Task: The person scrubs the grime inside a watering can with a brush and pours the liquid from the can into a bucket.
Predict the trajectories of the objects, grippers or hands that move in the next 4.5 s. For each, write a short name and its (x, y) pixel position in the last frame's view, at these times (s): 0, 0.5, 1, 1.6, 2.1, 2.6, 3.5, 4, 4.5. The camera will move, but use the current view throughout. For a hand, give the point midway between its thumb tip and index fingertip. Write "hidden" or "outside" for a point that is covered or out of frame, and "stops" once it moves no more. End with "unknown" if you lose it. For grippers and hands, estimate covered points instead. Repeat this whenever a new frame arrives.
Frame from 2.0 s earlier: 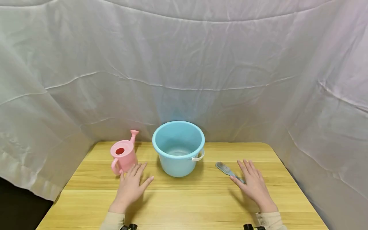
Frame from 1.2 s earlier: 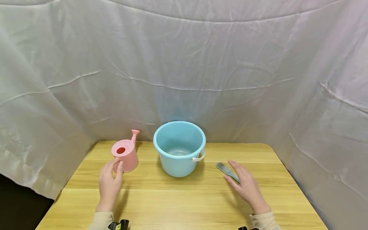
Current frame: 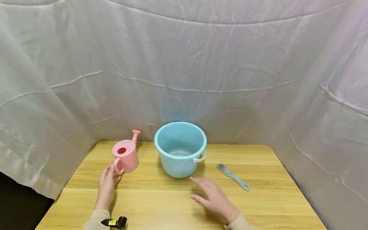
pink watering can: (126, 156) (126, 156) (125, 157) (124, 162) (123, 168) (123, 174) (124, 182) (126, 184) (134, 187)
left hand: (118, 165) (118, 164) (118, 162) (115, 169) (112, 174) (108, 184) (108, 186) (110, 189) (116, 190)
right hand: (192, 187) (182, 189) (171, 187) (164, 182) (157, 175) (153, 172) (148, 170) (152, 173) (160, 178)

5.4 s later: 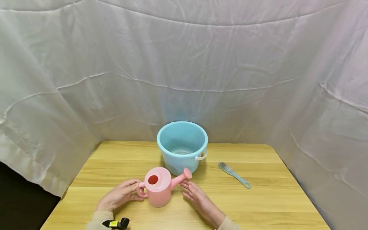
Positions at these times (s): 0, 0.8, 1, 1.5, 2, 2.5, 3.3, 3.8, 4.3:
pink watering can: (159, 187) (186, 190) (192, 190) (205, 191) stops
left hand: (142, 187) (171, 187) (176, 187) (189, 187) stops
right hand: (187, 182) (215, 190) (221, 191) (234, 193) (239, 192) (243, 180) (250, 172) (248, 176) (245, 181)

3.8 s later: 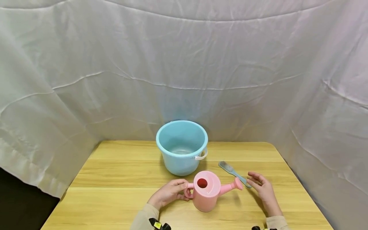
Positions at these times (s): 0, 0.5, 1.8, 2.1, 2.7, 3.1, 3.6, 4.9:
blue-grey scrubbing brush: (235, 174) (235, 174) (239, 173) (240, 173) (243, 172) (244, 169) (247, 164) (254, 159)
right hand: (249, 175) (246, 180) (246, 182) (247, 183) (249, 178) (250, 172) (256, 168) (273, 163)

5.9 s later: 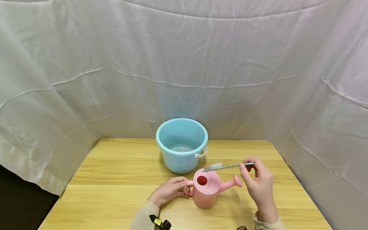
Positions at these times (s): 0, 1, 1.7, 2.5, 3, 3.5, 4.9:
blue-grey scrubbing brush: (227, 167) (215, 175) (212, 174) (206, 173) (204, 174) (203, 174) (201, 175)
right hand: (243, 164) (226, 168) (219, 169) (209, 162) (203, 162) (204, 164) (198, 176)

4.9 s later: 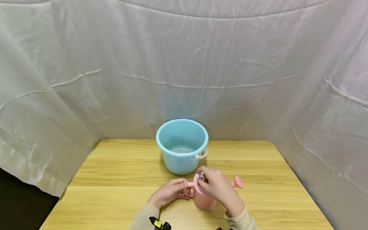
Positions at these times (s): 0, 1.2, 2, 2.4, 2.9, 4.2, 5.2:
right hand: (199, 177) (206, 172) (208, 170) (205, 175) (203, 179) (205, 178) (200, 181)

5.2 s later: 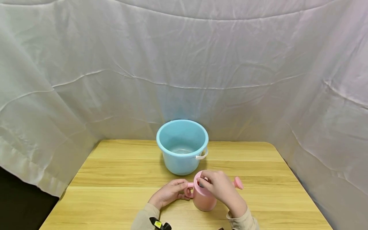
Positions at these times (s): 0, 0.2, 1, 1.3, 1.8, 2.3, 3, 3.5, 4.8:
blue-grey scrubbing brush: hidden hidden (202, 182) (202, 182) (201, 181) (201, 179) (202, 175) stops

